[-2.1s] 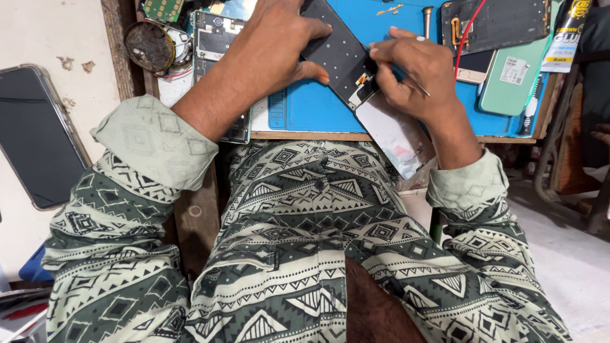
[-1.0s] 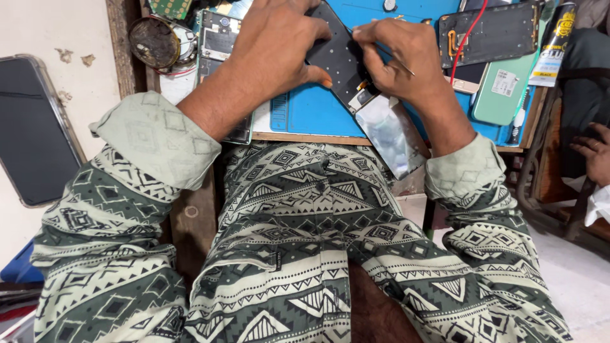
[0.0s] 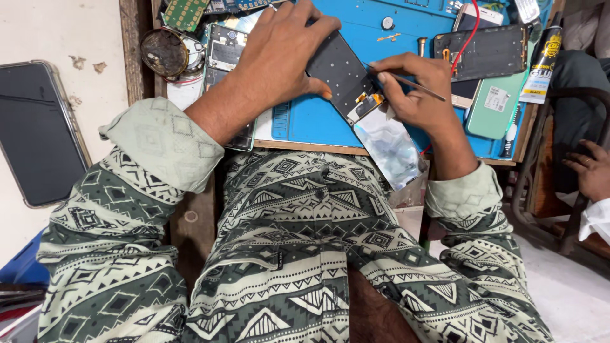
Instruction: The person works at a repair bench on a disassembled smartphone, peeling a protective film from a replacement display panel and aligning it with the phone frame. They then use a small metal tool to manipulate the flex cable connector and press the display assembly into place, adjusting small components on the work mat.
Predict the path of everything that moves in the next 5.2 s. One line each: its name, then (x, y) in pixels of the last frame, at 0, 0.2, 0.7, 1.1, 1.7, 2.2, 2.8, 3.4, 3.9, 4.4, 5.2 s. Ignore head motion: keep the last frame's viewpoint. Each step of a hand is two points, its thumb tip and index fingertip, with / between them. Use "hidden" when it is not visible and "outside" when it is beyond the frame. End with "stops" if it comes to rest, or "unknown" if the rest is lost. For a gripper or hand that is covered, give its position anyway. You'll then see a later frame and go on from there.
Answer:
metal tweezers: (408, 83) (419, 81) (419, 78) (409, 86) (406, 101) (411, 105) (409, 107) (408, 110) (401, 104) (396, 95) (408, 109)
left hand: (325, 97)/(336, 24) (325, 99)/(342, 30) (350, 59)/(356, 53) (354, 65)/(356, 48) (348, 67)/(357, 55) stops
right hand: (384, 73)/(381, 66) (396, 68)/(399, 65) (395, 69)/(400, 66) (389, 76)/(396, 73) (382, 93)/(393, 90) (390, 93)/(395, 92) (391, 94)/(394, 96) (388, 93)/(394, 99) (382, 88)/(389, 93) (378, 83)/(384, 87) (385, 94)/(392, 97)

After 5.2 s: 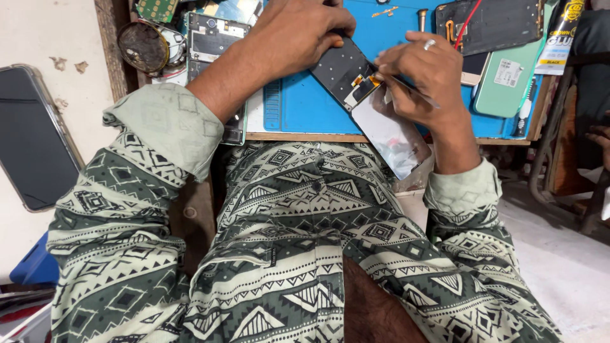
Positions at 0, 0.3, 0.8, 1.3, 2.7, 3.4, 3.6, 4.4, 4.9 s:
metal tweezers: (408, 87) (419, 92) (416, 92) (414, 90) (395, 72) (396, 61) (399, 67) (410, 66) (411, 67)
left hand: (344, 46)/(347, 29) (346, 44)/(346, 29) (343, 44)/(346, 31) (344, 44)/(347, 30) (337, 41)/(345, 28) (353, 43)/(360, 30) (359, 52)/(362, 43) (376, 46)/(370, 32) (371, 37)/(375, 22)
right hand: (382, 72)/(390, 75) (388, 80)/(399, 81) (391, 79)/(399, 82) (387, 74)/(395, 77) (375, 64)/(382, 64) (371, 56)/(378, 46) (370, 62)/(377, 52) (388, 60)/(392, 51) unknown

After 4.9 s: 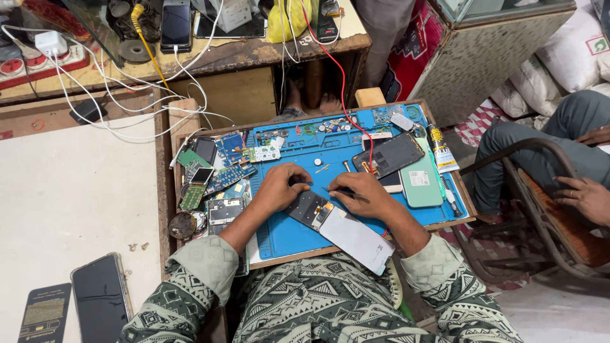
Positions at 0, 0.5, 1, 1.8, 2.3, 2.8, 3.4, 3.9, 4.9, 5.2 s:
metal tweezers: (345, 195) (346, 195) (346, 195) (345, 195) (346, 195) (347, 195) (346, 194) (427, 156) (373, 163) (369, 165)
left hand: (313, 186)/(313, 178) (320, 193)/(313, 179) (311, 188)/(312, 177) (305, 185)/(310, 179) (315, 193)/(311, 174) (308, 187)/(301, 174) (303, 182)/(300, 177) (299, 190)/(296, 187) (293, 179)/(284, 176) (290, 178)/(281, 175)

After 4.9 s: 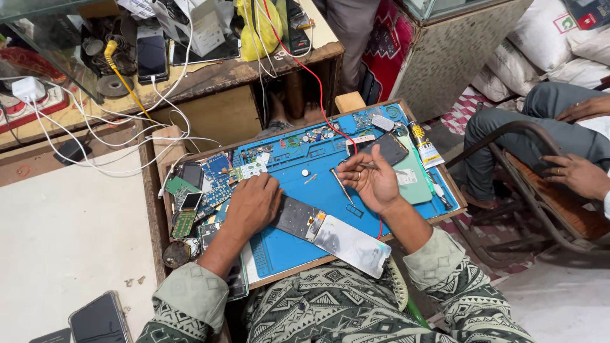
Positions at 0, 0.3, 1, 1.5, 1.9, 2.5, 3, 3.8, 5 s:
metal tweezers: (358, 165) (355, 167) (361, 166) (404, 151) (372, 164) (373, 171) (376, 172) (403, 146) (381, 176)
left hand: (283, 190)/(274, 189) (281, 190)/(271, 188) (278, 189)/(269, 189) (276, 188)/(268, 186) (221, 161)/(227, 163) outside/(27, 176) outside/(1, 188) unknown
right hand: (377, 135)/(345, 157) (374, 139)/(343, 163) (387, 140)/(345, 162) (444, 137)/(394, 131) (414, 148)/(363, 151) (425, 154)/(374, 160) (425, 154)/(372, 162) (439, 140)/(394, 122) (348, 166)/(346, 160)

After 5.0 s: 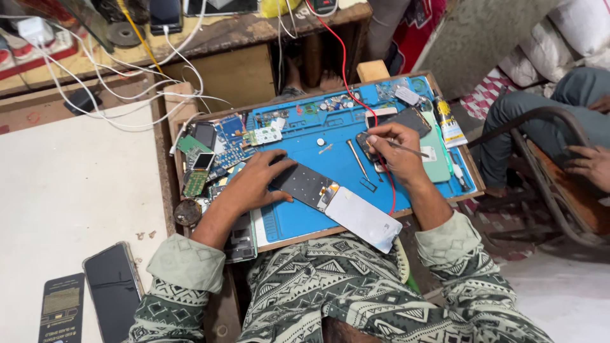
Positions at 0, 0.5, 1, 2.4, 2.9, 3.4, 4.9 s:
metal tweezers: (400, 147) (391, 150) (387, 150) (389, 143) (379, 149) (406, 134) (356, 158)
right hand: (368, 134)/(366, 128) (368, 138)/(360, 129) (367, 137)/(366, 130) (367, 136)/(366, 131) (364, 144)/(361, 138) (386, 122)/(381, 118) (347, 161)/(344, 158)

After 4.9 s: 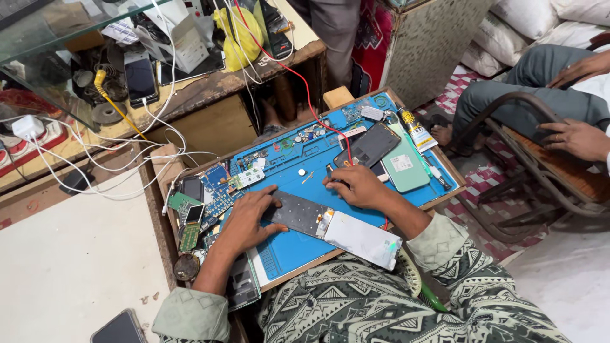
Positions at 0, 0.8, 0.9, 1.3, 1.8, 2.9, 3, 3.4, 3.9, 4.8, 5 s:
metal tweezers: (338, 181) (340, 178) (340, 179) (340, 180) (341, 177) (356, 165) (364, 154) (373, 131) (395, 127) (338, 190) (338, 186)
left hand: (286, 232)/(278, 206) (286, 232)/(277, 206) (286, 233)/(277, 207) (286, 232)/(277, 206) (286, 233)/(276, 208) (286, 232)/(270, 219) (286, 232)/(273, 218) (282, 231)/(278, 215) (282, 231)/(278, 210) (282, 227)/(288, 202) (281, 229)/(287, 202)
right hand: (331, 185)/(327, 184) (332, 186)/(331, 181) (332, 186)/(331, 182) (333, 186)/(332, 182) (329, 179)/(330, 175) (341, 163)/(334, 158) (347, 150)/(339, 146) (383, 122)/(363, 114) (398, 113)/(381, 105) (331, 193)/(331, 187) (332, 190)/(330, 184)

